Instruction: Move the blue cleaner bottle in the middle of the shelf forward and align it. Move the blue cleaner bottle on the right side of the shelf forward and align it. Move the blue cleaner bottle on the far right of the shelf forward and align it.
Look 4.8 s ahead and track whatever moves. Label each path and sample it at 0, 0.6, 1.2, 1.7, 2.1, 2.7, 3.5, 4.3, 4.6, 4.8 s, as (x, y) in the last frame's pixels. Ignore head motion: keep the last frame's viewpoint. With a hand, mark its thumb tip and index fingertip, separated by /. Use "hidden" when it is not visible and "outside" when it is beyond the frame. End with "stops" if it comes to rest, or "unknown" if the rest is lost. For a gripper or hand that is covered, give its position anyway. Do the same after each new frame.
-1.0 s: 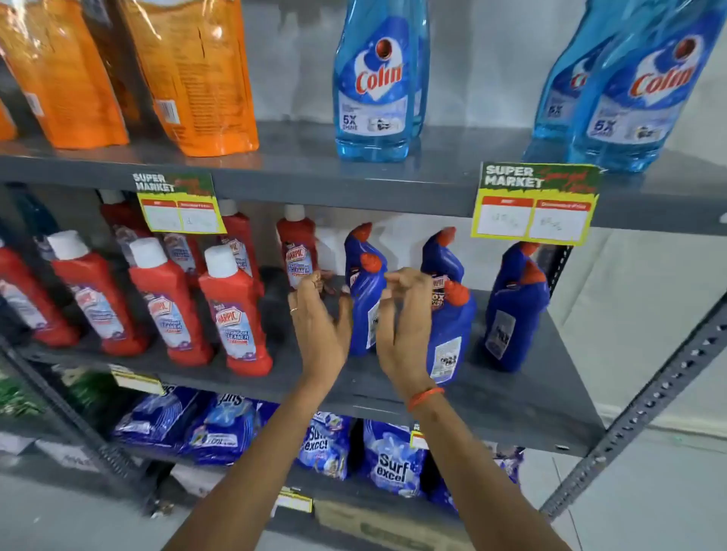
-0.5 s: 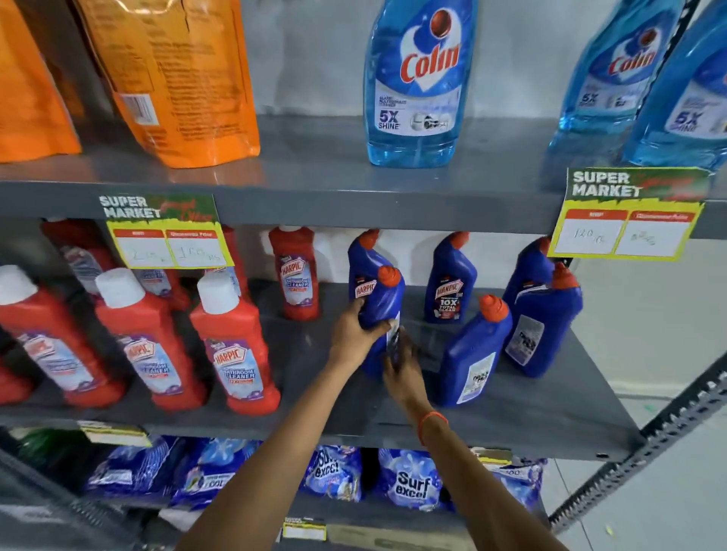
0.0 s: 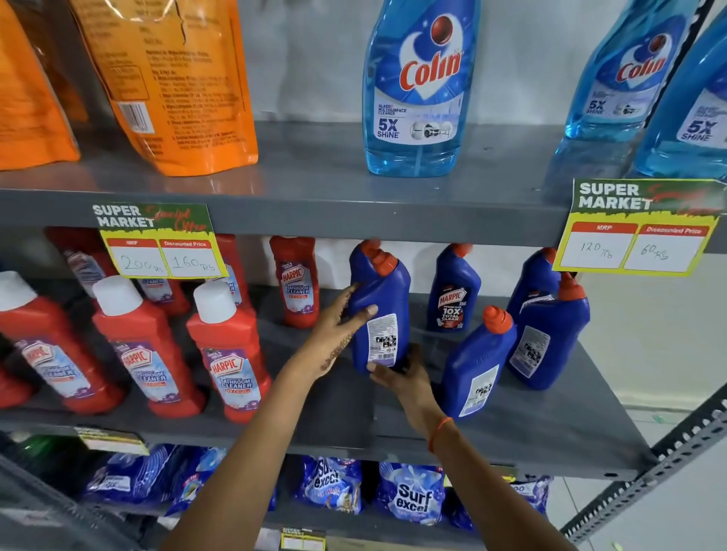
blue Harpic bottle with orange cap: (381, 318) (371, 322) (369, 332) stops
blue Harpic bottle with orange cap: (476, 366) (476, 366) (476, 366) (476, 366) (475, 357) (473, 342) (468, 354) stops
blue Harpic bottle with orange cap: (549, 334) (549, 334) (549, 334) (549, 334) (549, 334) (549, 334) (549, 334) (553, 327) (563, 334) (573, 344)
left hand: (380, 311)/(370, 289) (373, 314)/(365, 292) (370, 324)/(351, 289) (469, 366)/(450, 322) (474, 370)/(464, 340) (493, 345)/(478, 341) (471, 355)/(454, 327) (591, 342)/(528, 301) (594, 337)/(540, 307) (600, 336)/(566, 318)
right hand: (371, 370)/(389, 349) (359, 374)/(385, 340) (359, 372)/(386, 351) (477, 378)/(497, 361) (466, 408)/(486, 381) (462, 409)/(486, 391) (466, 406)/(480, 367) (535, 376)/(550, 357) (559, 378)/(562, 363) (575, 377)/(578, 356)

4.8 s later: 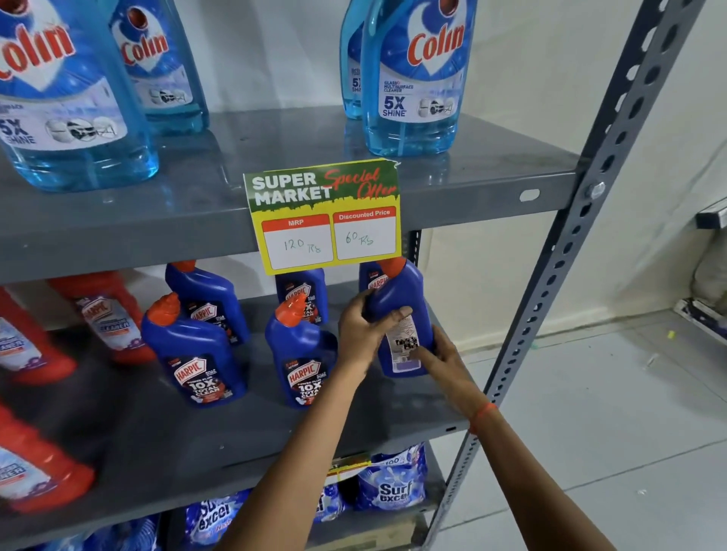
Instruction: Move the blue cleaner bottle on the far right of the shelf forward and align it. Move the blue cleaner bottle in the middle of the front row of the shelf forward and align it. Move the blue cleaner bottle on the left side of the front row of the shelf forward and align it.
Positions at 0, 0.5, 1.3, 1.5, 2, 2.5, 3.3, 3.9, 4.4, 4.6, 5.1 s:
blue Harpic bottle with orange cap: (302, 356) (302, 356) (302, 356) (302, 356) (302, 356) (302, 356) (302, 356) (312, 381) (322, 383) stops
blue Harpic bottle with orange cap: (400, 319) (402, 315) (397, 317) (396, 317) (418, 354) stops
left hand: (409, 310)/(388, 297) (407, 303)/(385, 304) (410, 319)/(382, 306) (388, 340)/(372, 328) (401, 395)/(392, 382) (403, 402)/(392, 389) (301, 398)/(270, 374) (307, 435)/(295, 409) (224, 392)/(190, 363) (174, 388)/(132, 365) (197, 421)/(187, 398)
right hand: (408, 350)/(411, 328) (385, 365)/(420, 322) (417, 344)/(407, 313) (415, 353)/(406, 330) (440, 391)/(430, 372) (437, 399)/(430, 378) (326, 395)/(344, 354) (336, 436)/(337, 399) (246, 406)/(239, 363) (209, 402)/(208, 356) (208, 413)/(228, 381)

